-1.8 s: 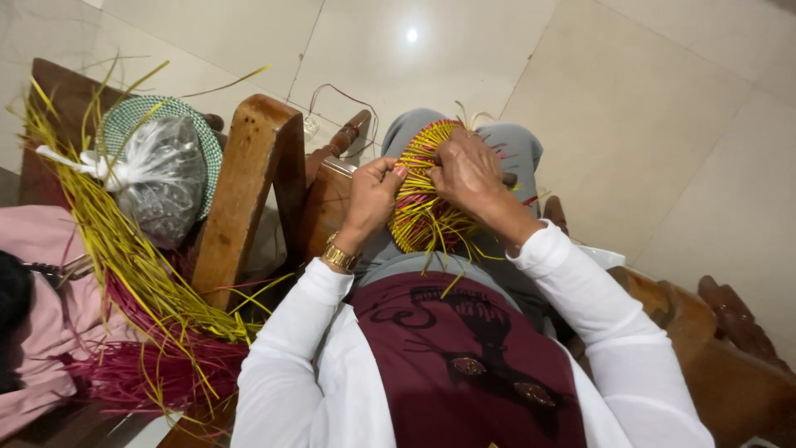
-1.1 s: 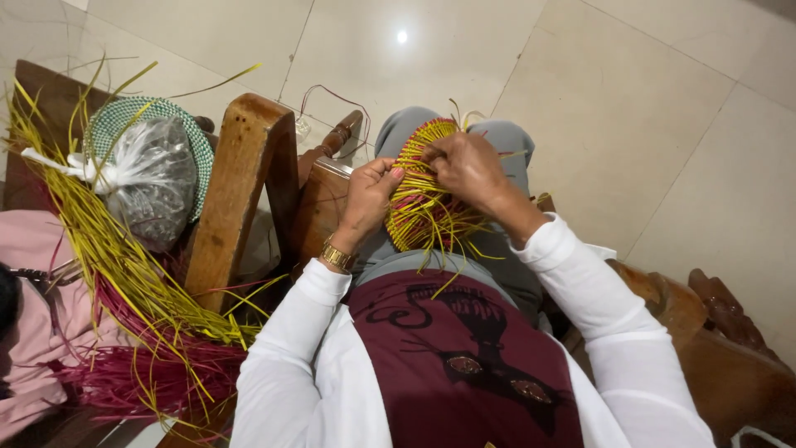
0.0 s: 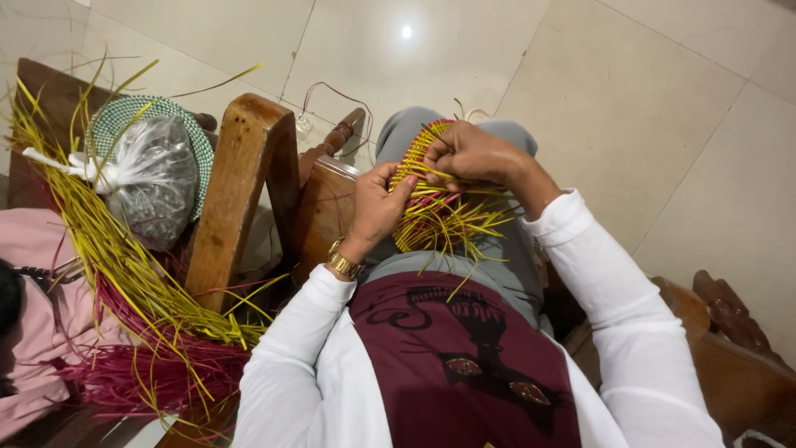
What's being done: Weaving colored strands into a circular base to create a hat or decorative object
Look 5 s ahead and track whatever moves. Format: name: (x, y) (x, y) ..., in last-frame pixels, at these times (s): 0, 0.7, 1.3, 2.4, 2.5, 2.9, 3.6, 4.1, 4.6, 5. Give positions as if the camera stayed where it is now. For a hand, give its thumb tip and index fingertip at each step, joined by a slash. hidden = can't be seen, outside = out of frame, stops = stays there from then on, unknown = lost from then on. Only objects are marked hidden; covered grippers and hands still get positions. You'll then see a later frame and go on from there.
yellow and magenta woven disc: (433, 189) (429, 187) (426, 185) (428, 187) (430, 187) (430, 189) (428, 186) (422, 188) (404, 194) (412, 196)
left hand: (413, 175)/(413, 168) (393, 163)/(403, 172) (380, 160)/(391, 172) (405, 175)/(410, 167) (403, 175)/(408, 169) (401, 173)/(405, 168) (395, 156)/(406, 156) (387, 155)/(390, 152) (373, 207)/(335, 179) (414, 200)/(408, 174)
right hand: (435, 175)/(429, 178) (435, 165)/(429, 172) (432, 165)/(425, 168) (423, 167)/(429, 169) (424, 167)/(427, 172) (423, 163)/(428, 168) (425, 164)/(419, 153) (437, 168)/(444, 158) (418, 217)/(423, 193) (457, 157)/(452, 150)

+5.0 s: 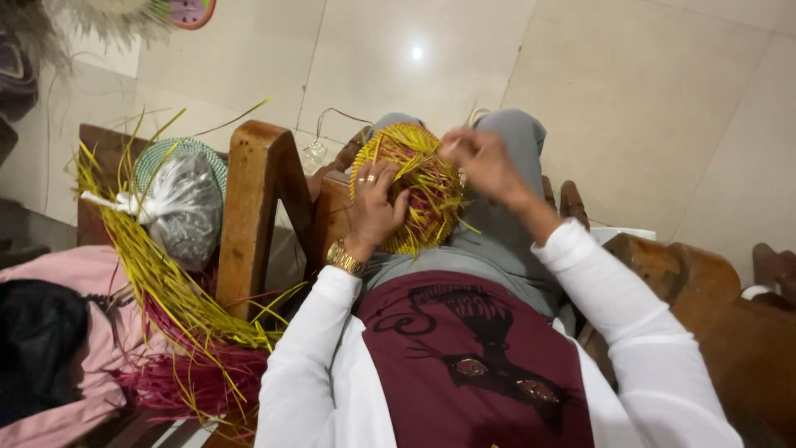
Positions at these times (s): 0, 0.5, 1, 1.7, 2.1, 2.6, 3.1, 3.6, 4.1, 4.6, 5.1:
yellow and magenta woven disc: (408, 187) (404, 186) (388, 182) (416, 224) (379, 199) (357, 195) (360, 194) (360, 194) (360, 194) (381, 173) (455, 76)
metal weaving needle: hidden (451, 130) (464, 114) hidden hidden hidden (339, 207) (344, 216) (363, 211) hidden hidden
left hand: (412, 191)/(402, 167) (386, 190)/(371, 181) (354, 186)/(334, 182) (388, 202)/(390, 199) (371, 215)/(379, 223) (335, 237)/(328, 233) (339, 232)/(337, 229) (351, 230)/(347, 229) (350, 223)/(342, 221) (377, 184)/(371, 181) (399, 90)/(398, 94)
right hand: (443, 143)/(439, 137) (440, 149)/(443, 131) (440, 131)/(431, 117) (379, 170)/(371, 165) (393, 249)/(386, 246) (381, 177)/(370, 200) (363, 228)/(359, 189) (388, 295)/(371, 278) (392, 283)/(378, 266) (406, 202)/(411, 133) (503, 94)/(527, 62)

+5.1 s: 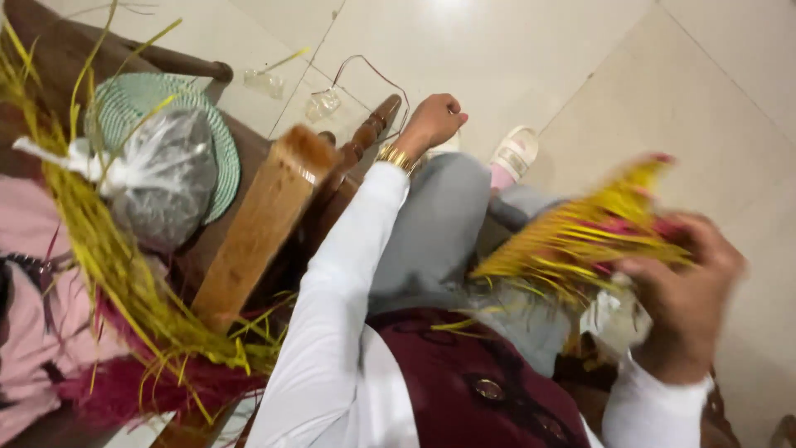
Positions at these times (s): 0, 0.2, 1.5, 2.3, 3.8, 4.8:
yellow and magenta woven disc: (582, 234) (632, 196) (657, 219) (580, 279) (459, 336) outside
long magenta strand: (377, 72) (377, 72) (424, 61) (349, 271) (308, 325) hidden
left hand: (463, 115)/(458, 115) (452, 118)/(445, 116) (467, 114)/(467, 112) (334, 301)/(338, 285) (433, 384)/(405, 305) (310, 192)/(257, 169)
right hand: (615, 259)/(651, 225) (692, 243)/(718, 216) (526, 213)/(527, 207) (674, 284)/(686, 228) (520, 326)/(534, 294) outside

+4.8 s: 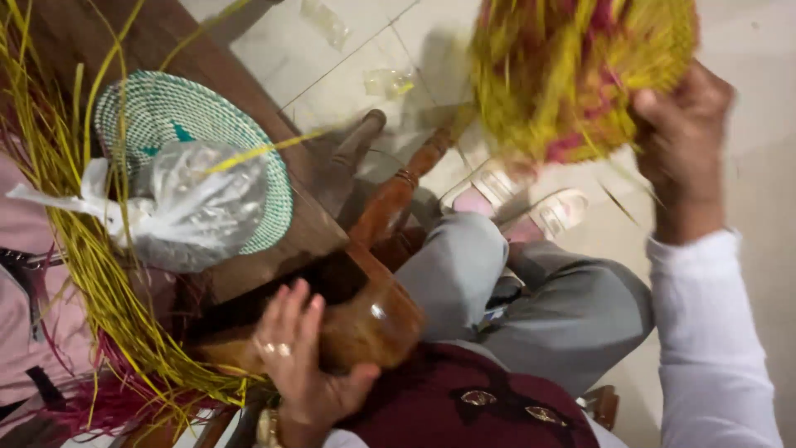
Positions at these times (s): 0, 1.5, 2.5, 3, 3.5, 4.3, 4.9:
yellow and magenta woven disc: (582, 68) (459, 1) (346, 37) (510, 47) (766, 162) (736, 272) (705, 291)
short yellow strand: hidden outside outside outside outside outside (579, 29)
thin dark red strand: hidden outside outside outside outside outside (699, 51)
left hand: (375, 370)/(317, 299) (327, 343)/(323, 325) (324, 311)/(328, 312) (344, 342)/(321, 306) (556, 411)/(553, 390) (512, 59)/(476, 59) (567, 86)/(556, 15)
right hand: (625, 90)/(634, 54) (485, 3)/(497, 8) (388, 68)/(394, 75) (541, 66)/(535, 64) (753, 265)/(773, 246) (730, 337)/(728, 345) (777, 361)/(759, 328)

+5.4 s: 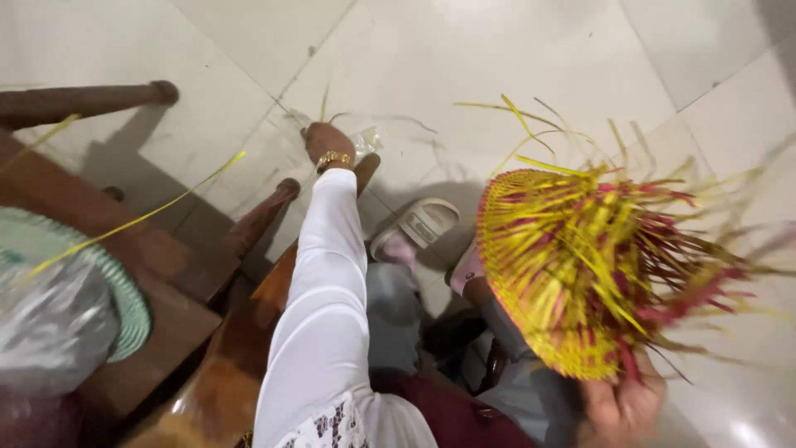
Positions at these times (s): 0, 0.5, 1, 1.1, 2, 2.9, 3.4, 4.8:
yellow and magenta woven disc: (566, 271) (539, 249) (474, 230) (474, 243) (397, 428) outside outside (363, 426)
short yellow strand: (325, 106) (304, 236) (282, 381) (278, 396) hidden hidden hidden hidden
thin dark red strand: (392, 118) (347, 300) (308, 339) (315, 330) hidden hidden hidden hidden
left hand: (333, 133)/(322, 132) (423, 271)/(431, 263) (275, 435)/(276, 445) (277, 424)/(284, 439) (323, 429)/(332, 402) outside (358, 442)/(354, 423) (328, 441)/(337, 441)
right hand: (590, 349)/(604, 324) (562, 339)/(565, 296) (538, 277)/(548, 269) (539, 288)/(549, 273) outside/(459, 443) outside outside outside

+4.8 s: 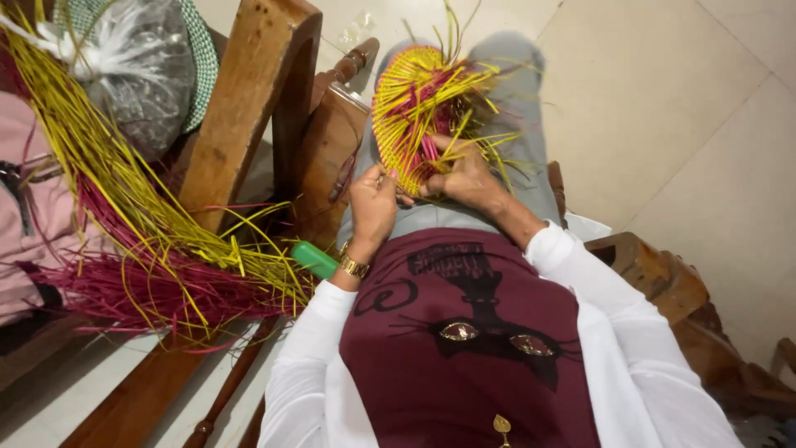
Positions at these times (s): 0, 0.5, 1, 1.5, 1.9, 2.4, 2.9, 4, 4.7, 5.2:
left hand: (393, 169)/(401, 174) (390, 162)/(399, 169) (394, 166)/(401, 176) (391, 163)/(401, 171) (389, 162)/(404, 171) (382, 163)/(396, 167) (395, 199)/(399, 169) (403, 189)/(393, 168) (378, 164)/(382, 150) (384, 160)/(387, 148)
right hand: (419, 192)/(413, 156) (391, 170)/(400, 163) (423, 138)/(415, 140) (410, 163)/(414, 166) (383, 174)/(396, 177) (395, 153)/(399, 160) (402, 190)/(402, 170) (383, 179)/(396, 154) (382, 172)/(387, 158) (377, 139)/(401, 124)

